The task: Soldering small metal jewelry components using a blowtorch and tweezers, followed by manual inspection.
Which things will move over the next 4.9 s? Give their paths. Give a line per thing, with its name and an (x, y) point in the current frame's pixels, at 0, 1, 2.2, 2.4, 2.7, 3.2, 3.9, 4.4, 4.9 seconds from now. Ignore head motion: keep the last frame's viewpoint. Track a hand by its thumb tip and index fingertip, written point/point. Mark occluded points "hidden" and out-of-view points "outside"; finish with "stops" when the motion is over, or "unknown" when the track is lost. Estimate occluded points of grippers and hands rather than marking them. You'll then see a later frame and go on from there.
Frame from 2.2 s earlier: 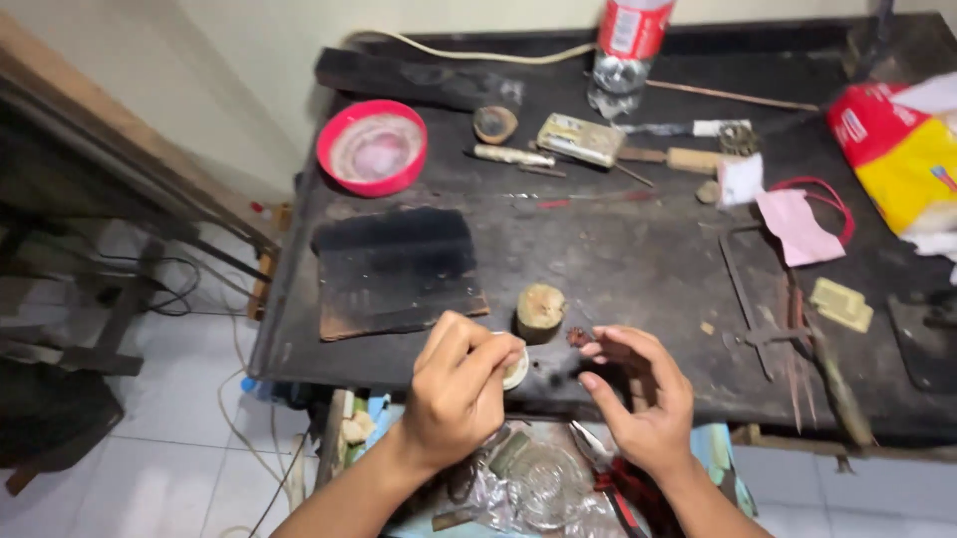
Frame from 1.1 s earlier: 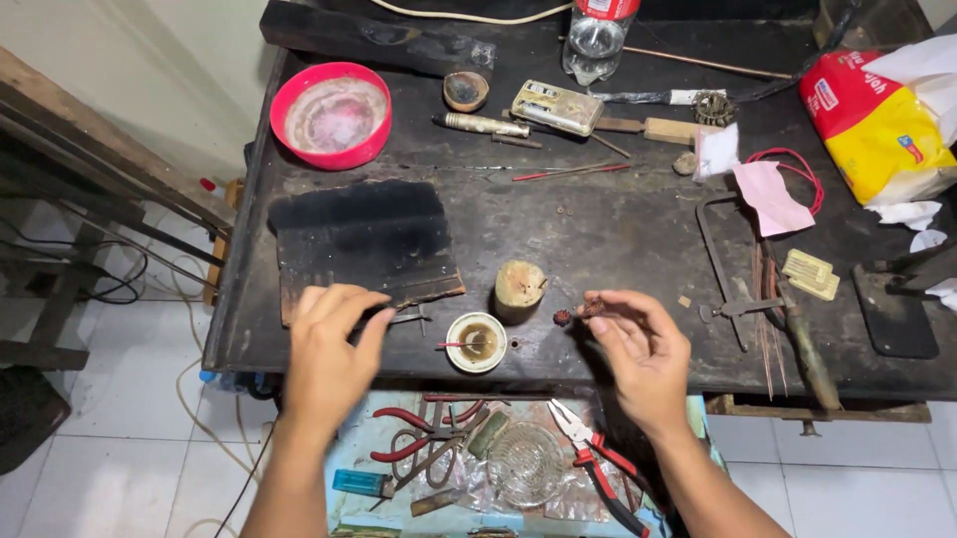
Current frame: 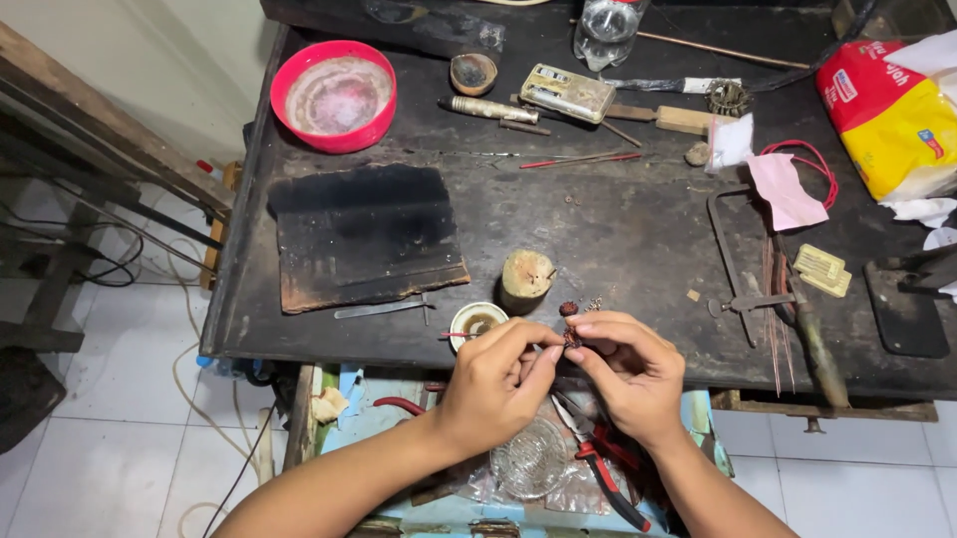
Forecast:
small copper beaded jewelry piece: (571, 338) (565, 344) (574, 348) (573, 348) (587, 348) (571, 356) (574, 371) stops
left hand: (553, 352)/(560, 345) (553, 354)/(556, 360) (560, 360)/(559, 367) (560, 361)/(561, 366) (560, 360)/(561, 365) (564, 367)/(563, 374) (563, 367)/(561, 370) (565, 370)/(559, 374) (563, 373)/(559, 379)
right hand: (569, 350)/(578, 335) (568, 351)/(570, 343) (574, 362)/(572, 357) (572, 363)/(576, 352) (578, 362)/(589, 354) (578, 367)/(580, 361) (577, 371)/(594, 377) stops

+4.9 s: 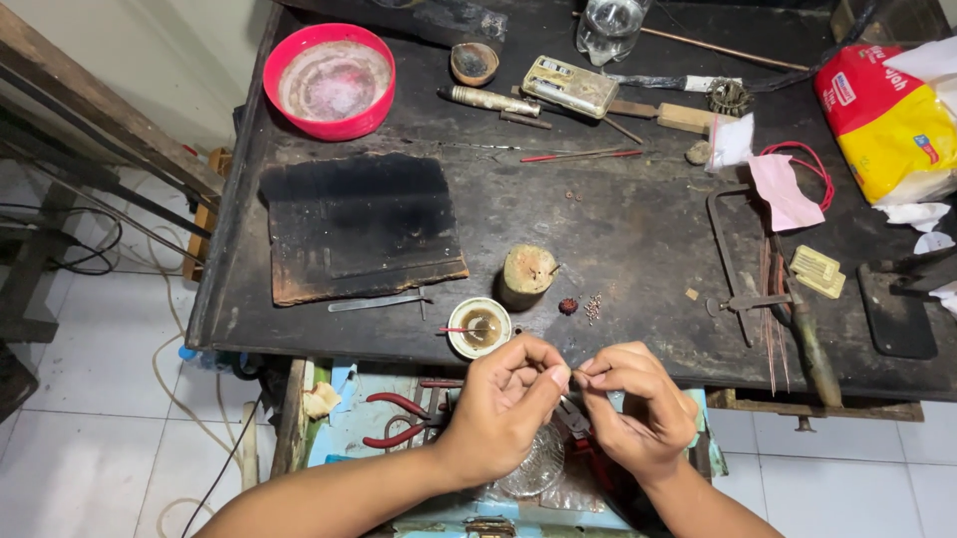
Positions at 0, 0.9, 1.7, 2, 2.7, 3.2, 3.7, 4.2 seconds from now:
small copper beaded jewelry piece: (576, 375) (574, 370) (573, 368) (573, 365) (572, 359) (572, 360) (605, 341) (605, 319)
left hand: (566, 373)/(562, 379) (564, 368)/(560, 376) (562, 367)/(560, 372) (562, 364)/(560, 369) (567, 371)/(562, 373) (567, 369)/(565, 372) (565, 365)/(562, 371) (527, 374)/(536, 374)
right hand: (580, 374)/(598, 384) (576, 370)/(593, 382) (575, 368)/(591, 379) (576, 362)/(590, 375) (582, 364)/(582, 363) (580, 364)/(581, 366) (601, 352)/(616, 327) (604, 333)/(617, 309)

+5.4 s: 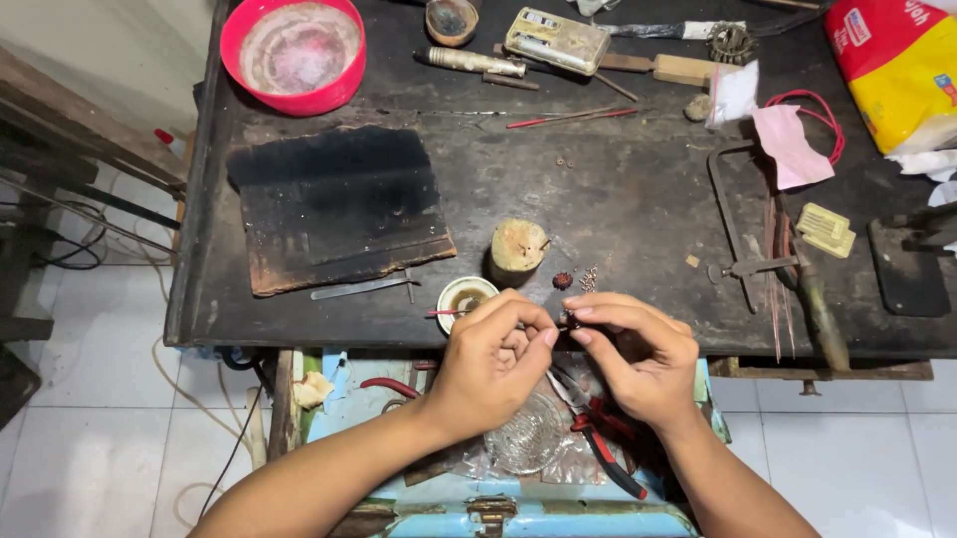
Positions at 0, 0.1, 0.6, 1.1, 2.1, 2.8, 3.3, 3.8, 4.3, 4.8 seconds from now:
small copper beaded jewelry piece: (570, 320) (579, 311) (568, 331) (568, 343) (568, 339) (567, 337) (567, 345) (571, 348) (571, 347) (589, 313)
left hand: (547, 328)/(553, 329) (546, 329)/(552, 332) (552, 339)/(553, 338) (560, 341)/(557, 347) (555, 338)/(562, 336) (552, 336)/(559, 334) (558, 340)/(562, 336) (555, 347)/(558, 346) (556, 347)/(562, 346) (541, 336)/(540, 332)
right hand: (569, 326)/(576, 317) (582, 317)/(583, 312) (565, 337)/(572, 327) (572, 348)/(589, 352) (574, 333)/(586, 344) (568, 336)/(582, 340) (570, 340)/(583, 353) (575, 342)/(587, 356) (573, 345)/(587, 355) (592, 318)/(601, 300)

